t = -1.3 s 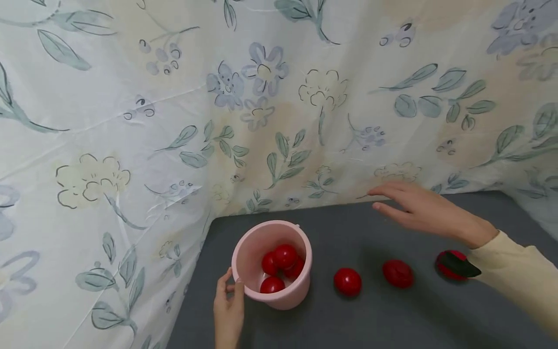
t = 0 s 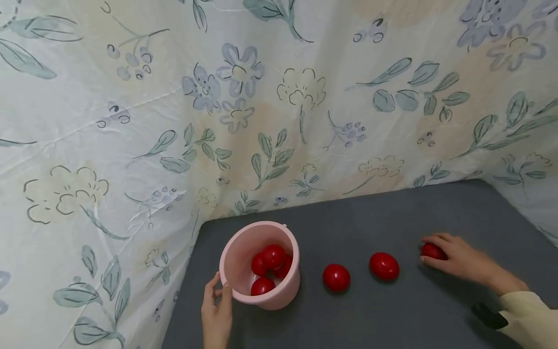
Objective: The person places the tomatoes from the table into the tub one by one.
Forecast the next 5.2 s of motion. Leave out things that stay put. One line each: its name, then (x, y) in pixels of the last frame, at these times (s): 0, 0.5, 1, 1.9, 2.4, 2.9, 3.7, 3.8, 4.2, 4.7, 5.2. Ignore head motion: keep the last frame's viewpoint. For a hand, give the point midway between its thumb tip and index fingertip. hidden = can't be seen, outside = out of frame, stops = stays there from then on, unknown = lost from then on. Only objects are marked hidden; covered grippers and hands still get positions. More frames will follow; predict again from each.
red tomato: (434, 254) (432, 254) (432, 255) (429, 200) (432, 168) (378, 185) (282, 211) (273, 215) (259, 242) (267, 269) (269, 272)
right hand: (425, 250) (424, 255) (425, 257) (415, 203) (419, 174) (369, 191) (276, 219) (267, 223) (253, 252) (265, 279) (270, 283)

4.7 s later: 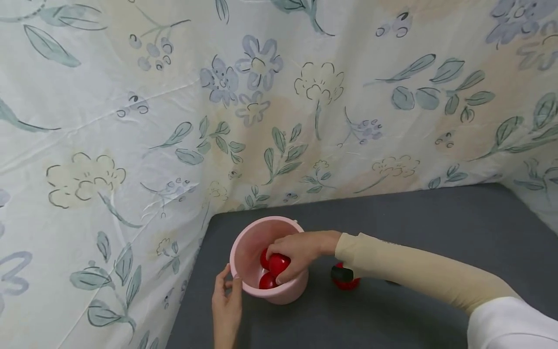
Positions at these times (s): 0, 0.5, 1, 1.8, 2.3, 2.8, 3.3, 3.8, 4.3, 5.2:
red tomato: (279, 264) (280, 268) (277, 275) (283, 275) stops
red tomato: (397, 269) (397, 269) (397, 269) (397, 269) (397, 269) (397, 269) (397, 269) (397, 269) (393, 268) (399, 257)
right hand: (276, 274) (281, 278) (279, 286) (279, 283) (269, 245) (327, 228) (377, 220) (382, 265) (384, 271) (389, 258)

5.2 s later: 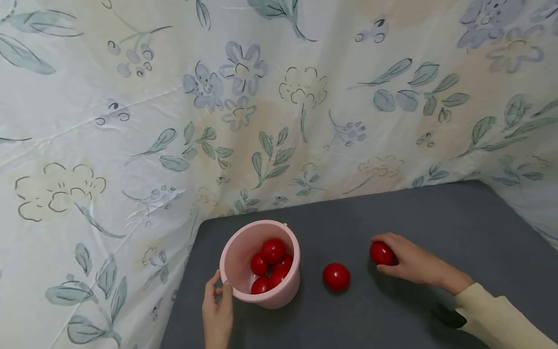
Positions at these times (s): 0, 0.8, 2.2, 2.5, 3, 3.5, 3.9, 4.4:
red tomato: (384, 254) (392, 179) (269, 188) (248, 192) (238, 244) (257, 276) (254, 280) (254, 283)
right hand: (376, 256) (380, 185) (261, 194) (240, 199) (236, 252) (259, 287) stops

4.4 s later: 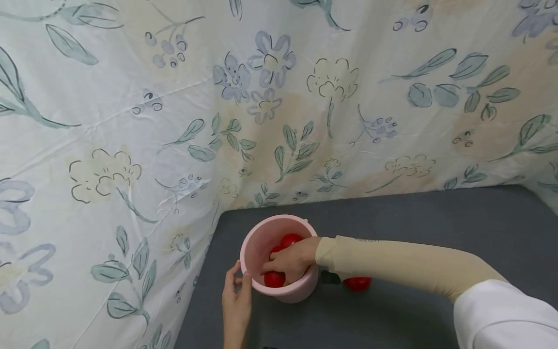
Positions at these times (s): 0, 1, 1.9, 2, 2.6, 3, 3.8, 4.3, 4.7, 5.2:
red tomato: (357, 281) (357, 281) (357, 281) (357, 281) (355, 278) (355, 278) (356, 242) (356, 193) (348, 165) (333, 162)
right hand: (277, 285) (304, 200) (349, 257) (348, 266) (350, 283) (349, 282) (350, 247) (349, 199) (341, 172) (326, 171)

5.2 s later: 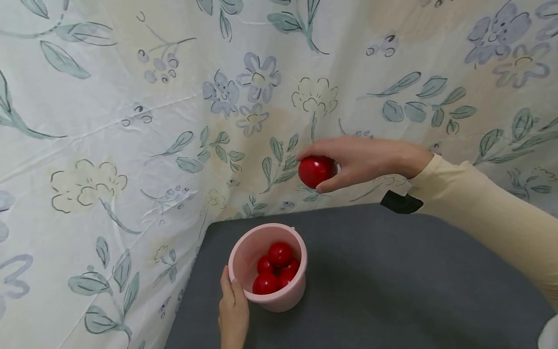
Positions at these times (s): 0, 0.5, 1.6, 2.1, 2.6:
red tomato: (316, 171) (275, 188) (250, 246) (268, 268) (279, 266)
right hand: (310, 179) (270, 195) (249, 254) (270, 276) (276, 275)

